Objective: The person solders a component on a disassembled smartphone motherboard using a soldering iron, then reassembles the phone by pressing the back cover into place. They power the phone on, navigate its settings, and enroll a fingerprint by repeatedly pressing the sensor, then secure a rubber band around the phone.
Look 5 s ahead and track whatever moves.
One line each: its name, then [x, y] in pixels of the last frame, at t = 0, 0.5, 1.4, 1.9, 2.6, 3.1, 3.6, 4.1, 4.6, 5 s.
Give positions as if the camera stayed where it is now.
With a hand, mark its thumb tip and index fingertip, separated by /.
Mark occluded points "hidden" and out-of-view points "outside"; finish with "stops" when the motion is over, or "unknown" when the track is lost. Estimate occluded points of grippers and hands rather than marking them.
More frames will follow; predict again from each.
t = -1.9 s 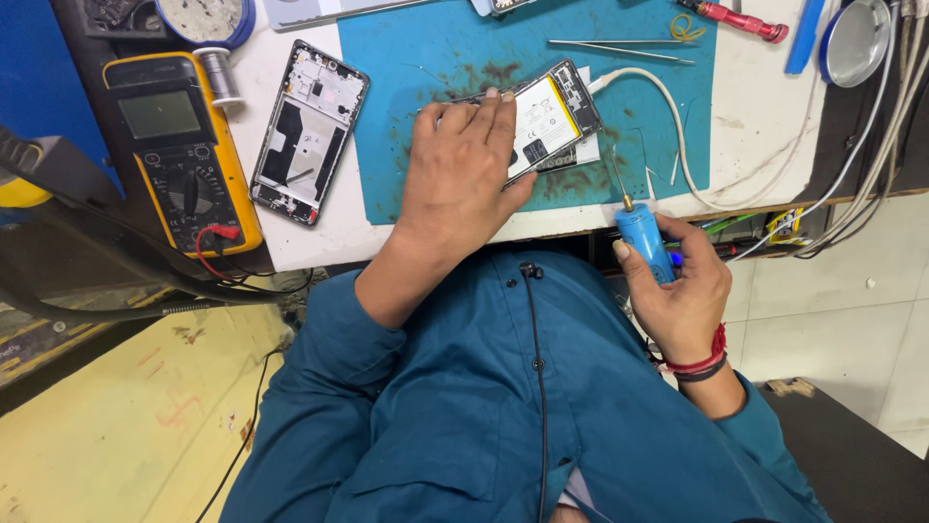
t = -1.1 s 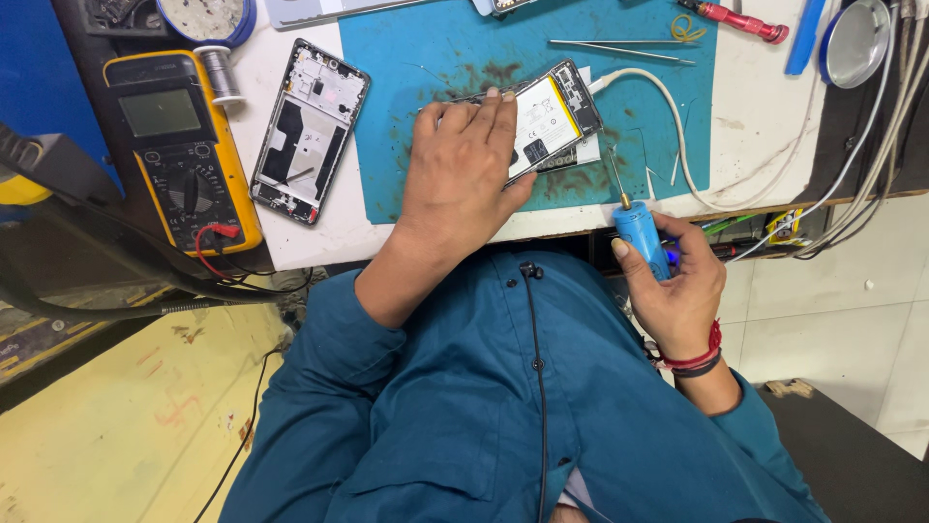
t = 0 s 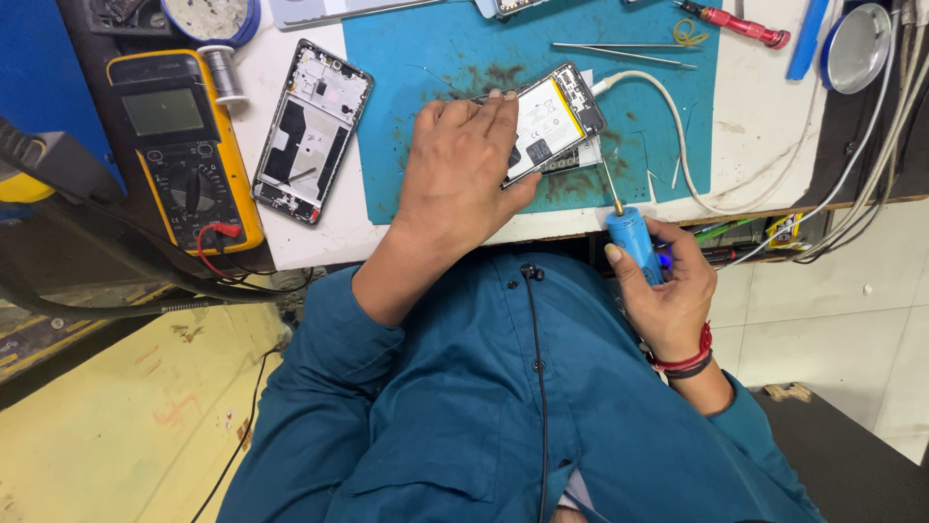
blue electric tool with metal tip: [633, 241] [621, 251] [626, 248] [613, 245] [787, 141] [799, 69] [746, 227] stops
smartphone with exposed white battery: [521, 137] [513, 142] [536, 121] [539, 115] [529, 93] [523, 76] [526, 79] [521, 105] [514, 154] [508, 194]
left hand: [531, 179]/[508, 96] [524, 184]/[500, 99] [548, 165]/[529, 89] [548, 159]/[532, 68] [580, 196]/[584, 75] [576, 177]/[572, 59] [559, 138]/[564, 76] [542, 159]/[560, 105] [549, 198]/[529, 133] [540, 233]/[516, 171]
right hand: [614, 247]/[646, 222] [604, 259]/[636, 231] [613, 256]/[641, 228] [598, 257]/[625, 221] [759, 152]/[818, 126] [782, 101]/[832, 61] [592, 103]/[587, 52] [586, 102]/[581, 61] [574, 124]/[572, 107] [563, 171]/[563, 155]

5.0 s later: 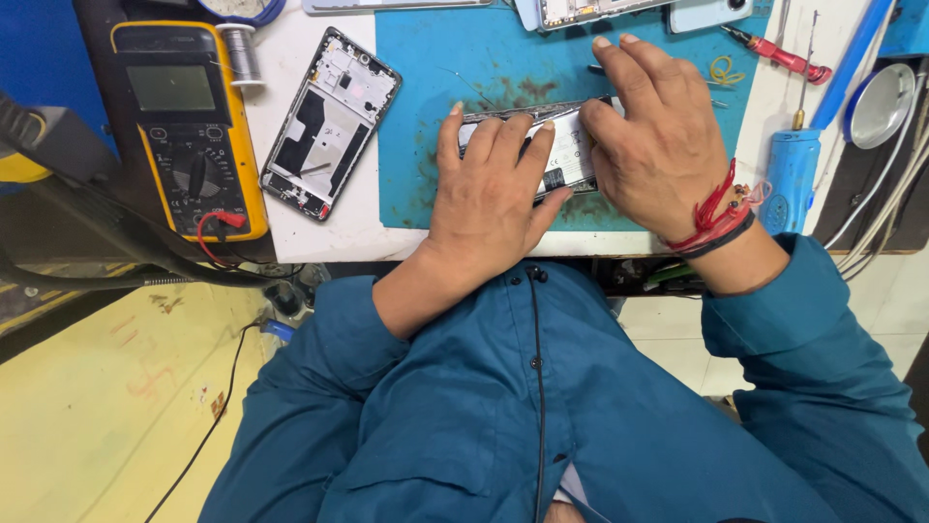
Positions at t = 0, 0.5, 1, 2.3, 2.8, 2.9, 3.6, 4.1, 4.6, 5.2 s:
smartphone with exposed white battery: [534, 153] [516, 166] [520, 164] [499, 166] [490, 167] [487, 170] [478, 192] [477, 190] stops
left hand: [562, 195]/[546, 128] [549, 205]/[527, 135] [527, 222]/[508, 143] [510, 218]/[516, 177] [521, 241]/[529, 208] [520, 244]/[526, 214] [513, 261]/[518, 232] [512, 257]/[519, 228] [512, 253]/[518, 223] [522, 251]/[526, 211]
right hand: [593, 133]/[596, 115] [576, 143]/[570, 128] [614, 151]/[630, 120] [544, 236]/[570, 169] [567, 183]/[582, 160] [563, 187]/[577, 163] [542, 226]/[557, 190] [538, 223]/[554, 188] [542, 210]/[556, 187] [546, 197]/[557, 183]

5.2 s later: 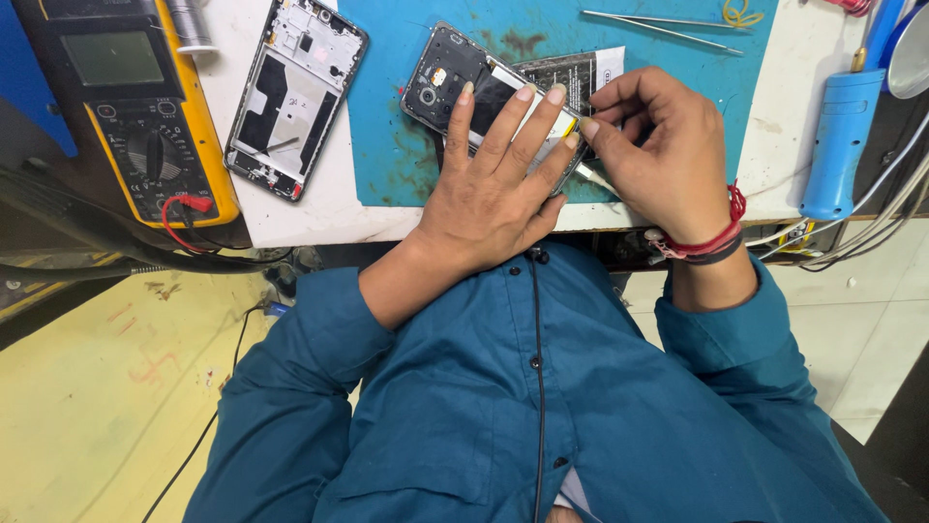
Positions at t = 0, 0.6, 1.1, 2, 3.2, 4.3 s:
smartphone with exposed white battery: [496, 110] [494, 112] [487, 104] [474, 94] [456, 91] [451, 93]
left hand: [558, 197]/[564, 142] [553, 196]/[559, 142] [552, 187]/[553, 135] [537, 176]/[542, 118] [519, 168]/[524, 107] [494, 183]/[467, 104]
right hand: [590, 124]/[604, 103] [586, 124]/[599, 106] [579, 116]/[593, 106] [564, 106]/[581, 93] [546, 100]/[557, 83] [545, 106]/[570, 84]

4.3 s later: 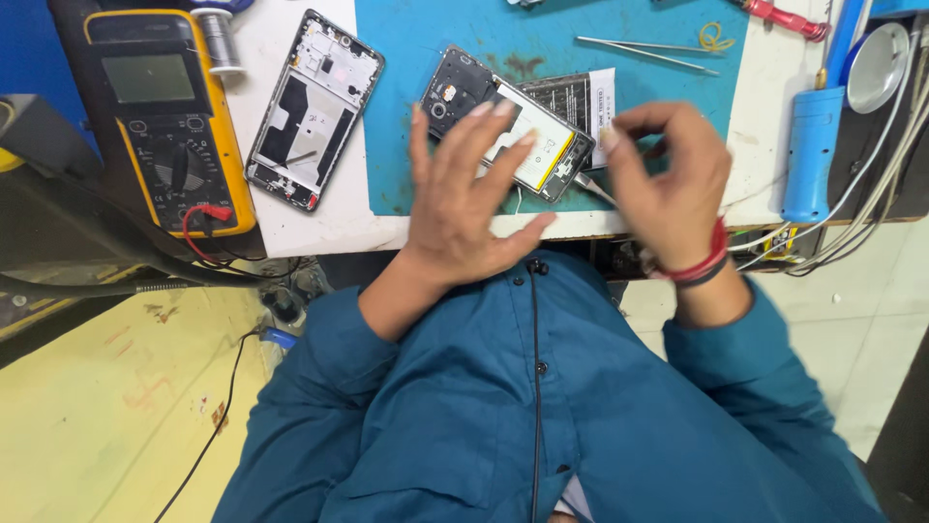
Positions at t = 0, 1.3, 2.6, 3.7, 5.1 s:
smartphone with exposed white battery: [508, 125] [503, 149] [543, 107] [536, 101] [504, 101]
white charging cable: [743, 245] [743, 245] [735, 266] [728, 266] [586, 260]
left hand: [546, 214]/[526, 136] [502, 197]/[497, 98] [444, 86]/[580, 79] [445, 70]/[585, 63] [403, 82]/[564, 93]
right hand: [599, 138]/[624, 117] [536, 236]/[558, 201] [595, 156]/[575, 134] [589, 160]/[567, 133] [567, 193]/[557, 177]

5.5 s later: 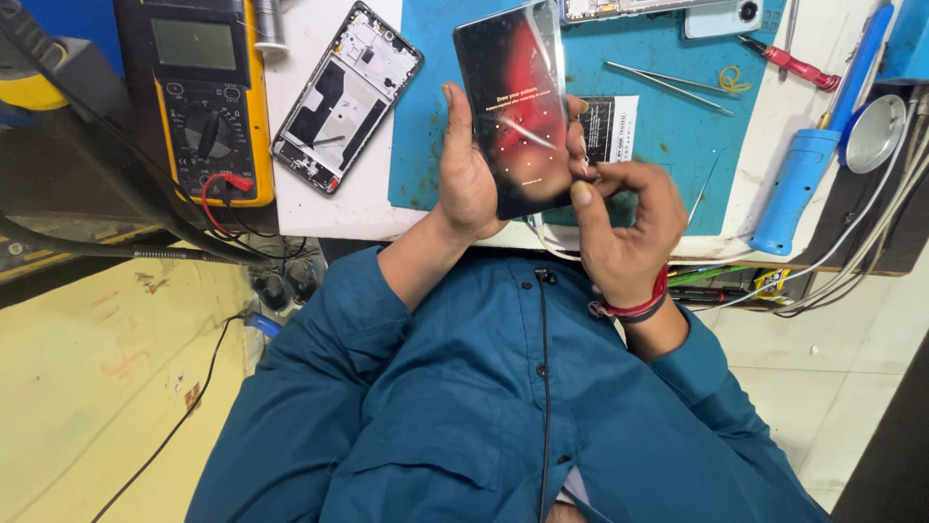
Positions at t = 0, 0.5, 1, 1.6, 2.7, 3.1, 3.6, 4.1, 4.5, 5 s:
smartphone with exposed white battery: [515, 112] [526, 118] [531, 119] [527, 121] [539, 113] [543, 112] [553, 117] stops
white charging cable: [671, 261] [672, 262] [674, 268] [672, 269] [640, 264] [712, 256] [706, 267] [696, 268] stops
left hand: [442, 81]/[568, 108] [458, 87]/[559, 100] [457, 97]/[554, 87] [449, 91]/[576, 119] [472, 76]/[584, 115] [482, 86]/[549, 69] [494, 82]/[588, 97] [490, 90]/[575, 98] [485, 95]/[567, 96] [490, 92]/[580, 92]
right hand: [578, 186]/[601, 168] [499, 241]/[528, 172] [498, 221]/[537, 131] [548, 226]/[585, 169] [552, 421]/[532, 345] [521, 176]/[574, 79] [549, 224]/[592, 164] [537, 231]/[579, 172] [516, 200]/[574, 107] [519, 217]/[577, 130]

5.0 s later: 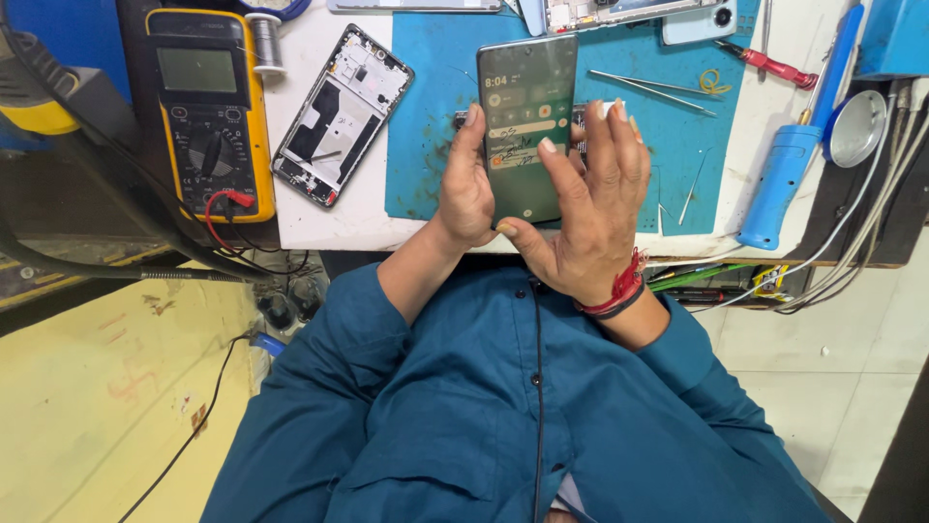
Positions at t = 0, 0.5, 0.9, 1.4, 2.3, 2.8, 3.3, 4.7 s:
right hand: [503, 221]/[551, 138] [517, 216]/[572, 140] [495, 222]/[540, 145] [528, 202]/[587, 125] [505, 232]/[522, 183] [526, 247]/[540, 213] [490, 247]/[519, 168] [511, 217]/[558, 143]

